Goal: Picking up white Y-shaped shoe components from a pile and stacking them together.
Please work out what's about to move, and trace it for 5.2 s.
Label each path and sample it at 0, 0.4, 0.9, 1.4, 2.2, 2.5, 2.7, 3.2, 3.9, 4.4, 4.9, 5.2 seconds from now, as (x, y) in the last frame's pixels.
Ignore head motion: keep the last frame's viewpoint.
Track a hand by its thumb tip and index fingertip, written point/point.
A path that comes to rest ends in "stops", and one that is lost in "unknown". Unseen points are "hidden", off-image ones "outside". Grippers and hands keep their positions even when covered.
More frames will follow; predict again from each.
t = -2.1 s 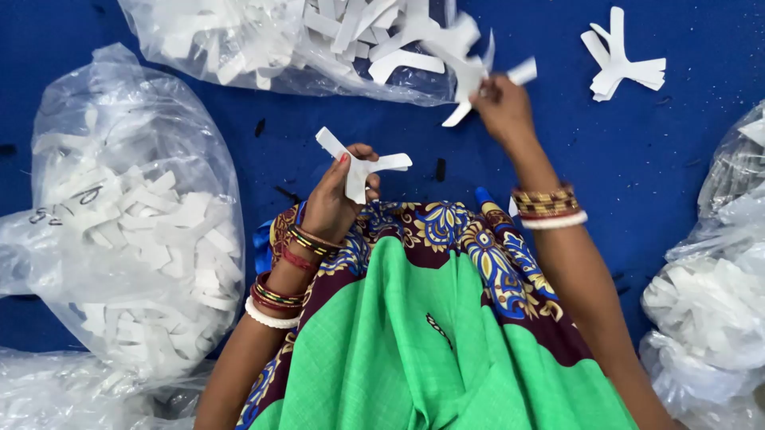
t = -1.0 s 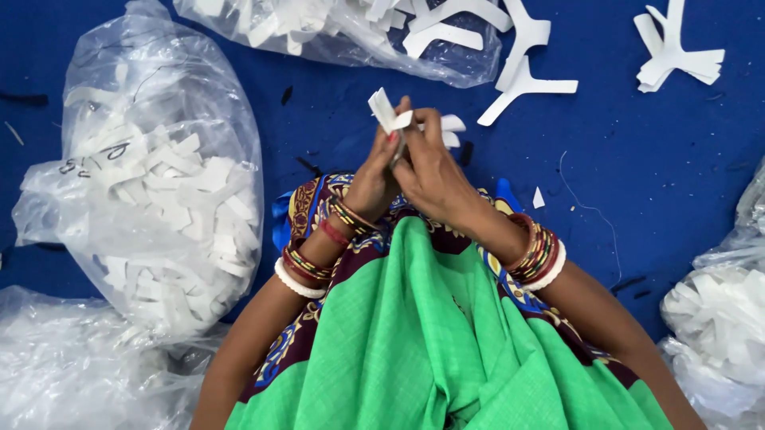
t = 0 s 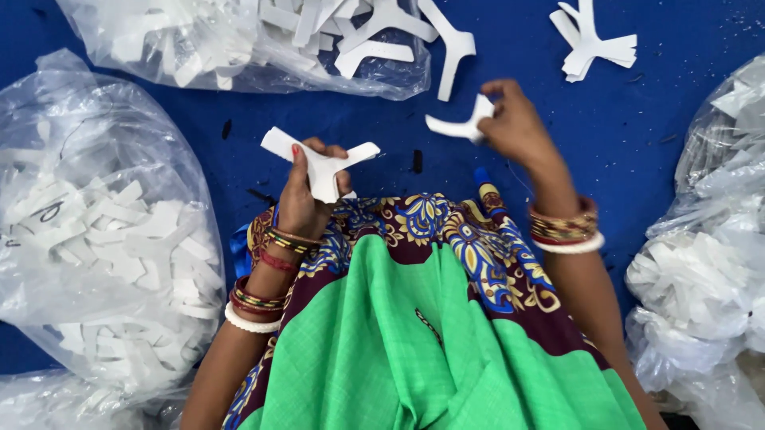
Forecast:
stack of white Y-shaped pieces: (320, 166) (340, 156) (328, 157) (288, 139) (293, 150) (300, 153) (295, 150) (346, 159) (317, 154) (331, 156) (340, 159) (326, 154)
white Y-shaped piece: (477, 124) (384, 135) (329, 145) hidden hidden hidden hidden hidden hidden hidden hidden hidden
white Y-shaped piece: (458, 43) (458, 43) (458, 43) (449, 55) (586, 50) (580, 54) hidden hidden hidden hidden hidden hidden
white Y-shaped piece: (387, 16) (387, 16) (387, 16) (387, 16) (387, 16) (387, 16) (378, 12) (359, 152) hidden hidden hidden hidden
white Y-shaped piece: (357, 53) (357, 53) (357, 53) (357, 53) (357, 53) (357, 53) (357, 53) (357, 53) (382, 56) (510, 88) (347, 150) hidden
left hand: (292, 147)/(322, 150) (326, 149)/(342, 137) (312, 145)/(337, 133) (263, 127)/(281, 123) (269, 139)/(287, 133) (276, 141)/(294, 134) (268, 140)/(289, 133) (319, 141)/(352, 129) (306, 147)/(316, 141) (317, 146)/(331, 140) (328, 153)/(350, 128) (315, 145)/(326, 133)
right hand: (482, 116)/(488, 91) (406, 143)/(405, 137) (350, 157)/(355, 153) (462, 66)/(452, 36) (580, 63)/(576, 63) (436, 38)/(437, 21) (395, 30)/outside (374, 146)/(366, 137) (404, 72)/(404, 57) (534, 99)/(530, 80) (374, 128)/(369, 118) (334, 8)/outside

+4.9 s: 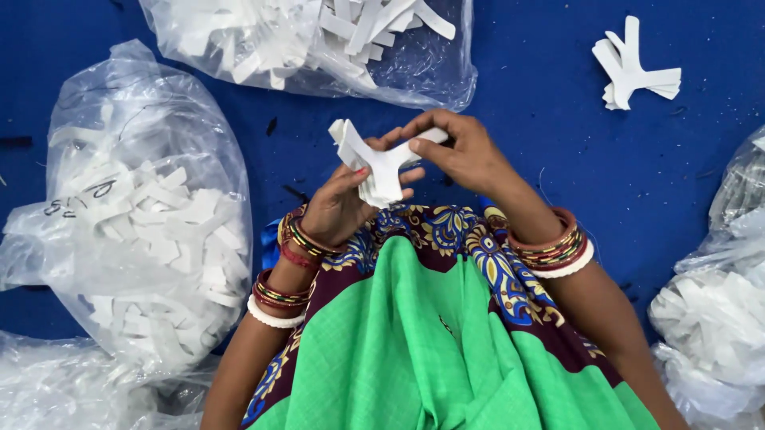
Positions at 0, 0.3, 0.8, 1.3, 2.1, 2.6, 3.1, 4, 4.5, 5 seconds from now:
stack of white Y-shaped pieces: (378, 170) (364, 163) (359, 167) (363, 164) (384, 163) (357, 172) (371, 160) (363, 163) (395, 182) (367, 175)
white Y-shaped piece: hidden hidden (441, 55) (481, 112) (527, 106) (621, 96) (418, 130) (366, 161) hidden hidden
white Y-shaped piece: hidden hidden hidden hidden hidden (481, 115) (481, 115) (493, 119) (403, 178) (377, 173)
white Y-shaped piece: hidden hidden (405, 59) (452, 97) stops
left hand: (368, 163)/(391, 141) (354, 154)/(366, 144) (350, 157)/(360, 147) (352, 156)/(366, 147) (373, 153)/(389, 143) (347, 165)/(362, 157) (376, 162)/(377, 139) (359, 155)/(364, 143) (388, 177)/(399, 151) (371, 176)/(378, 153)
right hand: (412, 143)/(408, 133) (386, 27)/outside (437, 67)/(440, 64) (506, 117)/(512, 109) (545, 108)/(550, 92) (631, 116)/(641, 87) (423, 145)/(417, 135) (501, 124)/(519, 124) (409, 176)/(400, 168) (381, 192)/(374, 163)

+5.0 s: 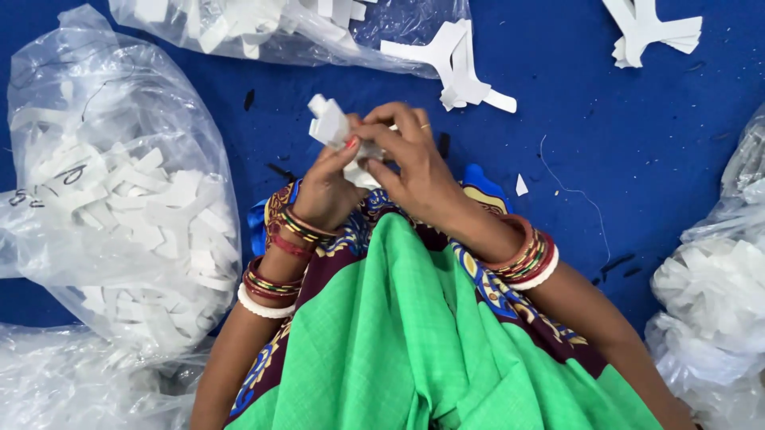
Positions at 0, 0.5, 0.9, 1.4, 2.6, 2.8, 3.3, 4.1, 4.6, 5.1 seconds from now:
stack of white Y-shaped pieces: (353, 146) (350, 140) (348, 147) (354, 146) (348, 150) (349, 148) (358, 145) (354, 140) (341, 132) (336, 130)
white Y-shaped piece: (436, 51) (459, 56) (664, 17) (651, 37) hidden hidden hidden hidden hidden hidden
white Y-shaped piece: (460, 79) (460, 79) (460, 79) (473, 73) (353, 131) (405, 119) (645, 41) (629, 21) hidden hidden
white Y-shaped piece: (473, 92) (473, 92) (473, 92) (473, 92) (473, 92) (473, 92) (473, 92) (436, 102) (339, 125) hidden
left hand: (357, 146)/(364, 121) (327, 120)/(350, 132) (335, 130)/(346, 137) (346, 130)/(356, 136) (346, 135)/(368, 107) (343, 136)/(368, 111) (346, 129)/(368, 107) (350, 132)/(366, 113) (332, 124)/(339, 112) (328, 126)/(334, 113)
right hand: (368, 164)/(359, 133) (451, 59)/(452, 38) (644, 41)/(656, 31) (467, 85)/(486, 74) (392, 146)/(394, 126) (439, 135)/(436, 110) (650, 68)/(680, 43) (447, 93)/(451, 85) (368, 49)/(365, 16) outside

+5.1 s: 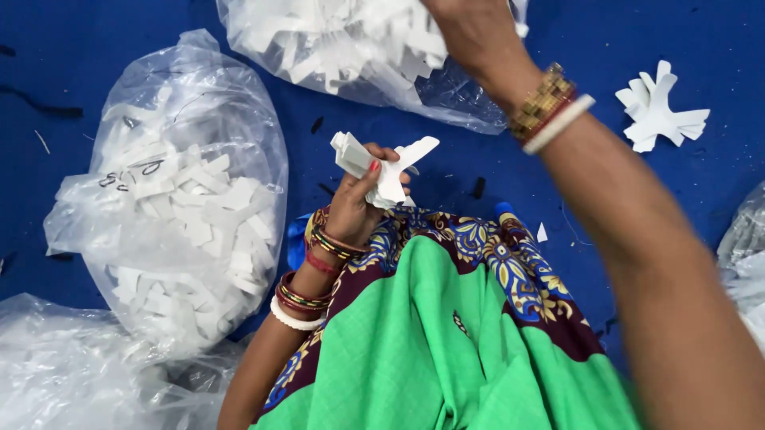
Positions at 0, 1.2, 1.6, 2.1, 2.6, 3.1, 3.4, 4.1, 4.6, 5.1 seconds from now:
stack of white Y-shaped pieces: (382, 170) (374, 177) (397, 191) (392, 187) (392, 190) (390, 194) (381, 183) (384, 183) (392, 184) (393, 186)
loose bunch of white Y-shaped pieces: (484, 18) (486, 131) stops
white Y-shaped piece: hidden (459, 115) (415, 190) (402, 186) hidden hidden hidden hidden hidden hidden
white Y-shaped piece: hidden hidden (453, 124) (460, 122) (448, 172) (403, 188) (390, 179) hidden hidden hidden
white Y-shaped piece: hidden hidden hidden hidden hidden hidden (499, 150) (518, 149) (697, 129) (674, 126)
left hand: (376, 165)/(383, 155) (372, 167)/(384, 157) (396, 187)/(413, 162) (388, 188)/(399, 170) (392, 186)/(406, 171) (391, 194)/(404, 173) (379, 179)/(392, 157) (382, 180)/(394, 159) (391, 183)/(402, 163) (391, 185)/(401, 167)
right hand: (453, 15)/(436, 6) (481, 129)/(475, 118) (437, 186)/(423, 175) (474, 131)/(475, 120) (470, 166)/(465, 157) (459, 172)/(462, 164) (491, 172)/(496, 159) (517, 157)/(519, 130) (683, 142)/(702, 138) (482, 130)/(497, 105)

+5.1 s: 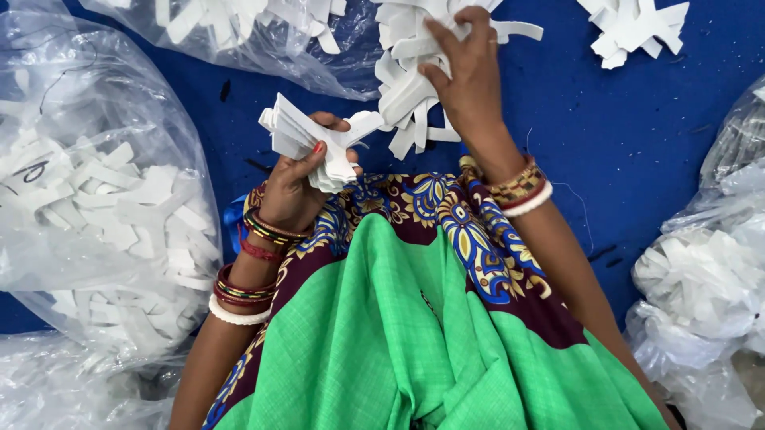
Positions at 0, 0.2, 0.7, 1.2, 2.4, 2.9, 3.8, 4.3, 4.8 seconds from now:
white Y-shaped piece: (445, 44) (446, 46) (656, 25) (637, 17) hidden hidden hidden hidden hidden
white Y-shaped piece: hidden hidden (447, 50) (455, 47) (630, 19) (611, 26) (617, 19) hidden hidden
white Y-shaped piece: hidden hidden hidden hidden hidden hidden (440, 112) (347, 146) (337, 141)
left hand: (322, 145)/(332, 120) (320, 146)/(331, 121) (321, 147)/(331, 122) (322, 147)/(332, 121) (318, 152)/(327, 125) (319, 154)/(328, 128) (333, 155)/(345, 124) (335, 155)/(346, 119) (322, 142)/(338, 118)
right hand: (424, 61)/(436, 25) (427, 64)/(430, 38) (651, 45)/(699, 25) (435, 52)/(440, 41) (659, 4)/outside (603, 28)/(630, 18) (477, 98)/(472, 76) (353, 135)/(360, 119) (486, 43)/(497, 49)

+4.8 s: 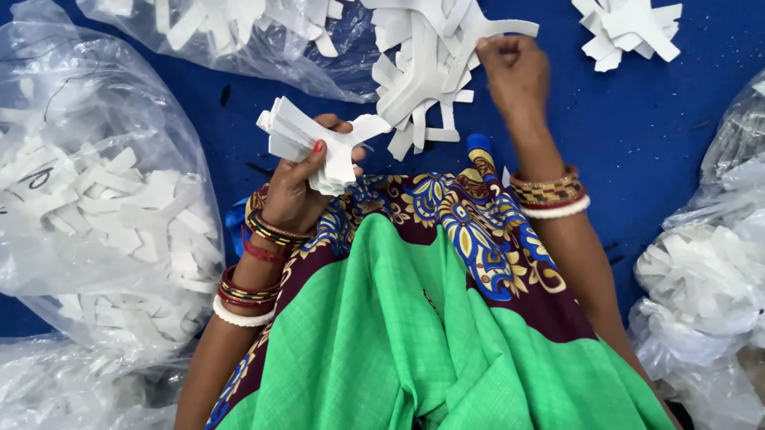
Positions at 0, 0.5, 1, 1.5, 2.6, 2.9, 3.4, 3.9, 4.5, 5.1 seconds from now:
white Y-shaped piece: (478, 29) (477, 68) (335, 146) hidden hidden hidden hidden hidden hidden hidden
white Y-shaped piece: hidden hidden hidden hidden outside outside outside outside (638, 3) (638, 3)
right hand: (483, 42)/(494, 47) (493, 52)/(496, 42) (388, 78)/(391, 63) outside outside/(485, 5) outside outside/(503, 2) (553, 10)/outside (433, 97)/(417, 55) (460, 88)/(456, 75)

